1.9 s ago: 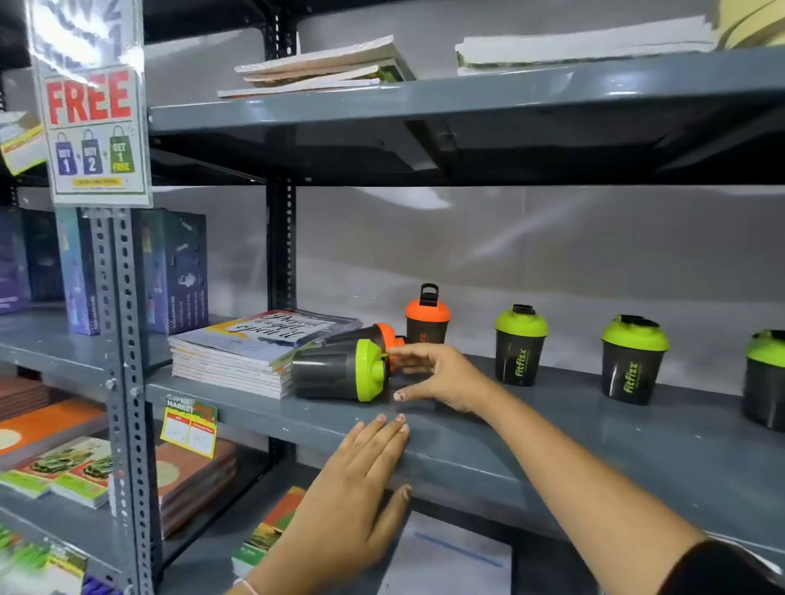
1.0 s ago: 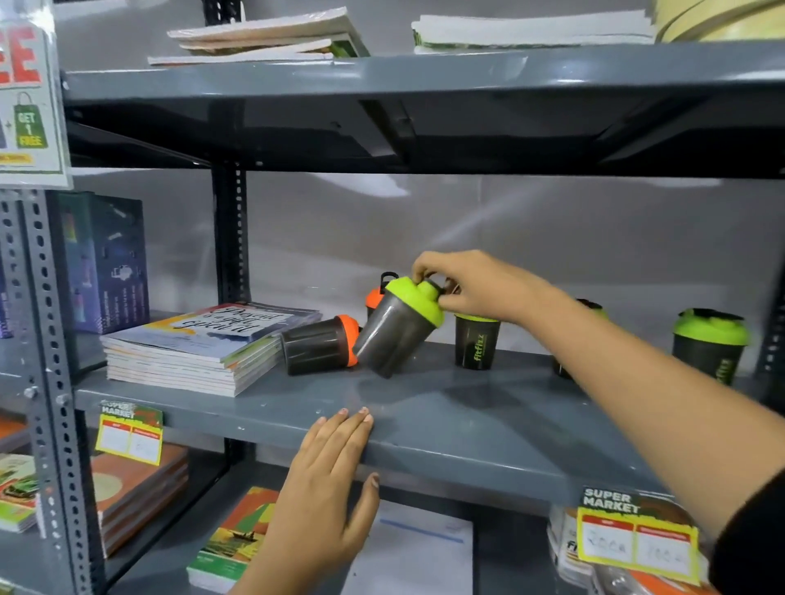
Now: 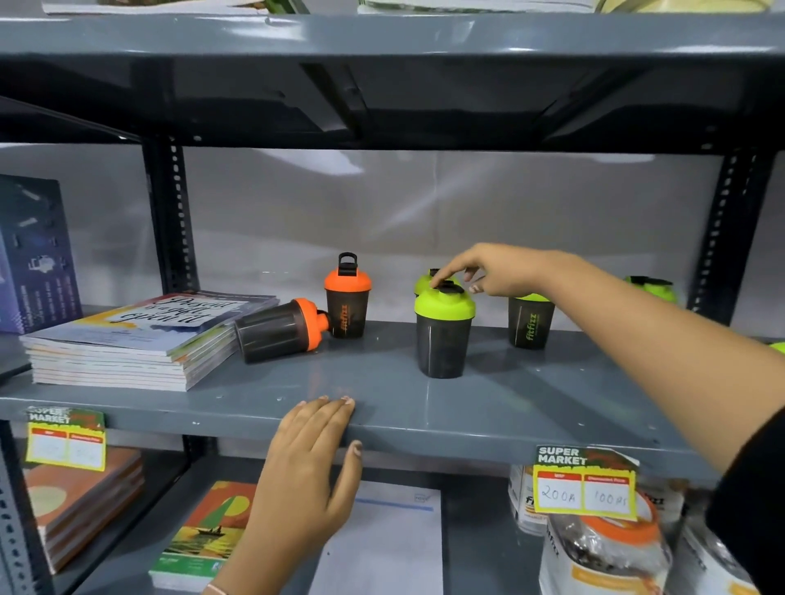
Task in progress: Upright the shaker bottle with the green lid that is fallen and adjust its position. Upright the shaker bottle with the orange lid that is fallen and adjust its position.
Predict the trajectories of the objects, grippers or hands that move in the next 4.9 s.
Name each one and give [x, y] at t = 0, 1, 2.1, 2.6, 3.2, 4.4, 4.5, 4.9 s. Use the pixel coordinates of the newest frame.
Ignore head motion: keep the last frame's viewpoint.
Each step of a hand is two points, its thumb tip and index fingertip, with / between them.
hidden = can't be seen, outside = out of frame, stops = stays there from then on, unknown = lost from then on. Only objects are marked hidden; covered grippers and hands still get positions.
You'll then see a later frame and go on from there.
black shaker bottle with green lid: [443, 331] [448, 336] [451, 336] [464, 337] [462, 344] stops
black shaker bottle with orange lid: [280, 331] [280, 331] [280, 331] [280, 331] [280, 331] [336, 332] stops
left hand: [354, 447]/[353, 409] [352, 440]/[359, 409] [351, 439]/[358, 411] [349, 440]/[356, 411] [284, 429]/[293, 404] stops
right hand: [476, 287]/[433, 285] [430, 294]/[424, 281] [439, 281]/[453, 279] [452, 285]/[467, 279] [313, 273]/[335, 274] [341, 285]/[348, 276] [340, 284]/[349, 278] [377, 283]/[337, 289]

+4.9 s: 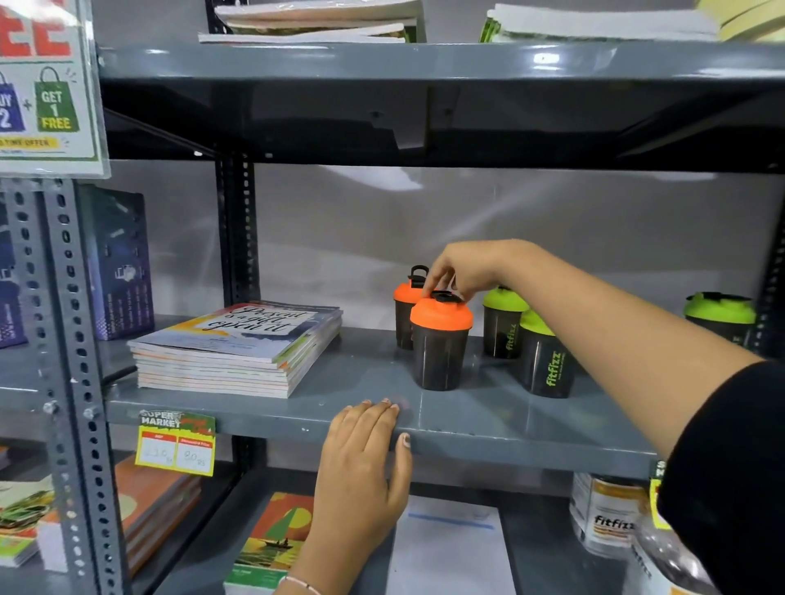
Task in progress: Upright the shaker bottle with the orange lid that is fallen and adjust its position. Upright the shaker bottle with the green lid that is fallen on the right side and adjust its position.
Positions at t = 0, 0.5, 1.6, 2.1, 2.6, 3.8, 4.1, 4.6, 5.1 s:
black shaker bottle with orange lid: [440, 342] [452, 341] [458, 342] stops
black shaker bottle with green lid: hidden hidden hidden outside outside [700, 352] [691, 349] [674, 349] [676, 349]
left hand: [404, 440]/[401, 414] [403, 441]/[399, 415] [411, 440]/[402, 415] [614, 454]/[571, 443] [654, 454]/[622, 441] [654, 450]/[635, 434] [654, 449]/[633, 434] [654, 449]/[635, 434] [663, 447]/[636, 435]
right hand: [472, 294]/[428, 300] [440, 301]/[441, 288] [472, 209]/[495, 253] outside outside [689, 354]/[664, 304] [691, 361]/[672, 299] [664, 384]/[639, 325] [663, 383]/[635, 328]

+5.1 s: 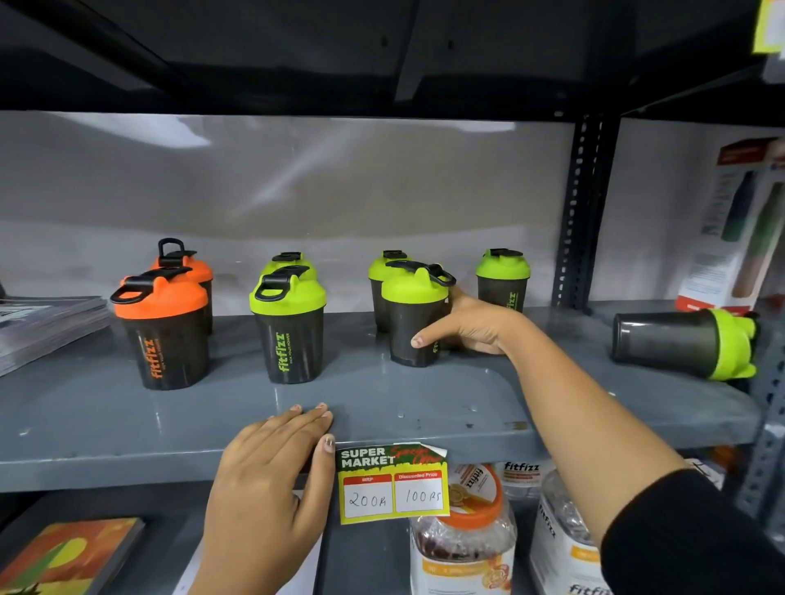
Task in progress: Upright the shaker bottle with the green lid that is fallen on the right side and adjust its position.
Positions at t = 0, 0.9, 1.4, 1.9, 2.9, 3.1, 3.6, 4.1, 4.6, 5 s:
black shaker bottle with green lid: [684, 342] [684, 342] [684, 342] [684, 342] [550, 302] [533, 309] [522, 314] [519, 312] [530, 314] [534, 314]
right hand: [413, 352]/[411, 293] [410, 351]/[396, 307] [423, 360]/[402, 323] [467, 336]/[484, 279] [555, 325]/[526, 305] [581, 321]/[518, 304] [527, 328]/[511, 237] [514, 349]/[557, 282] [517, 350]/[572, 276] [521, 347]/[575, 281]

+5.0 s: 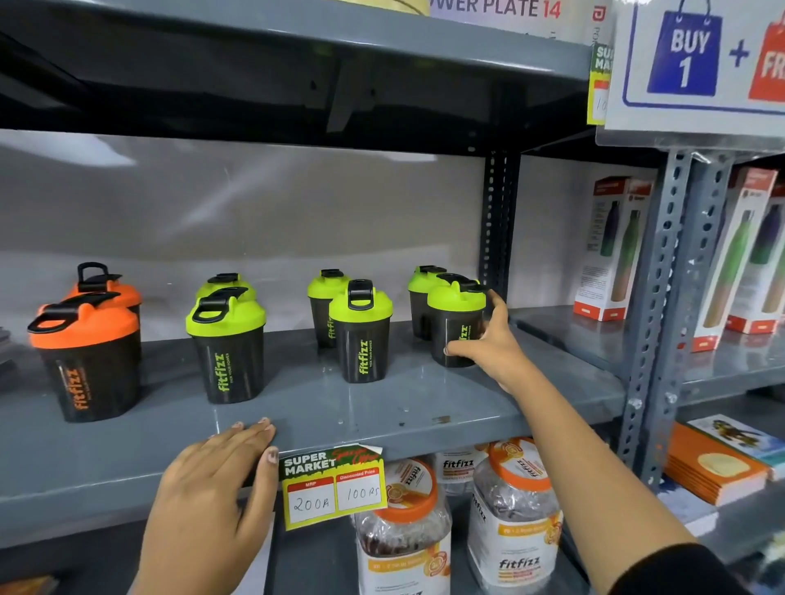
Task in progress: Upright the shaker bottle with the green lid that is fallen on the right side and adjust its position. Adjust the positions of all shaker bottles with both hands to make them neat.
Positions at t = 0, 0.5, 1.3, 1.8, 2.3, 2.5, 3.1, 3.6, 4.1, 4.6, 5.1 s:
black shaker bottle with green lid: [228, 348] [228, 348] [228, 348] [228, 348] [228, 348] [228, 348] [228, 348] [228, 348] [215, 349] [193, 352] [193, 352]
black shaker bottle with orange lid: [90, 361] [90, 361] [90, 361] [90, 361] [90, 361] [90, 361] [90, 361] [90, 361] [70, 361] [17, 368] [29, 364]
left hand: [269, 457]/[270, 439] [403, 357]/[318, 314] [384, 351]/[332, 340] [383, 352]/[332, 337] [385, 356]/[335, 341] [387, 357]/[334, 343] [403, 374]/[336, 340] [127, 383]/[12, 346] [107, 382]/[53, 350] [63, 390]/[1, 359] [74, 387]/[10, 362]
right hand: [446, 353]/[488, 293] [437, 352]/[485, 291] [435, 358]/[477, 295] [439, 358]/[478, 295] [443, 359]/[477, 302] [442, 362]/[476, 306] [451, 347]/[510, 295] [236, 378]/[278, 327] [168, 382]/[236, 328] [153, 385]/[216, 345] [155, 386]/[215, 347]

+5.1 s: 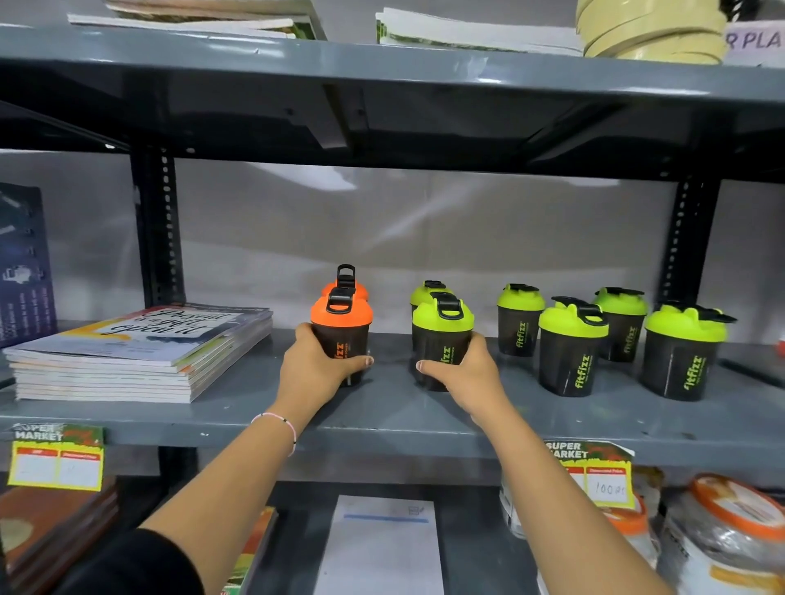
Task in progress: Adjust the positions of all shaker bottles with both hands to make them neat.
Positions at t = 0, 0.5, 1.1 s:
left hand: [372, 357]/[326, 333] [372, 359]/[325, 334] [372, 364]/[321, 316]
right hand: [419, 365]/[453, 341] [417, 365]/[451, 340] [423, 380]/[484, 336]

